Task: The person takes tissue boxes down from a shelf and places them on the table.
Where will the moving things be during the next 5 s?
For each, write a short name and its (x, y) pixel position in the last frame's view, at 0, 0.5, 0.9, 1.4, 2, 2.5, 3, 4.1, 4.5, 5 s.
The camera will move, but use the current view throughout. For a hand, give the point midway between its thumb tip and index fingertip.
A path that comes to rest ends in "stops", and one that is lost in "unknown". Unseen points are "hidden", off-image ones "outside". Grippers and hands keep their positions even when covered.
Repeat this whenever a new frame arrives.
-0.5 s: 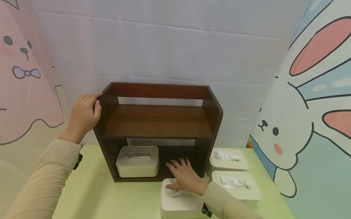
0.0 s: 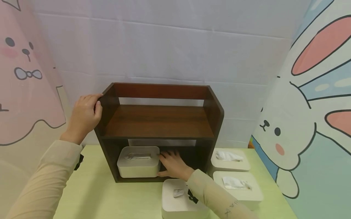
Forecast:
white tissue box: (139, 161) (139, 161) (139, 161) (139, 161) (139, 161) (139, 161) (138, 162) (135, 176) (130, 188) (127, 199)
right hand: (156, 165) (148, 157) (145, 158) (144, 160) (141, 161) (141, 161) (141, 162) (138, 175) (134, 187) (131, 198)

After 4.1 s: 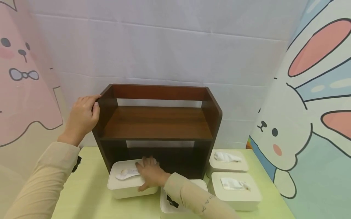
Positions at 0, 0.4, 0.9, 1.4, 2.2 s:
white tissue box: (133, 178) (128, 190) (125, 201) (122, 205) (123, 206)
right hand: (136, 177) (132, 189) (129, 200) (127, 205) (128, 206)

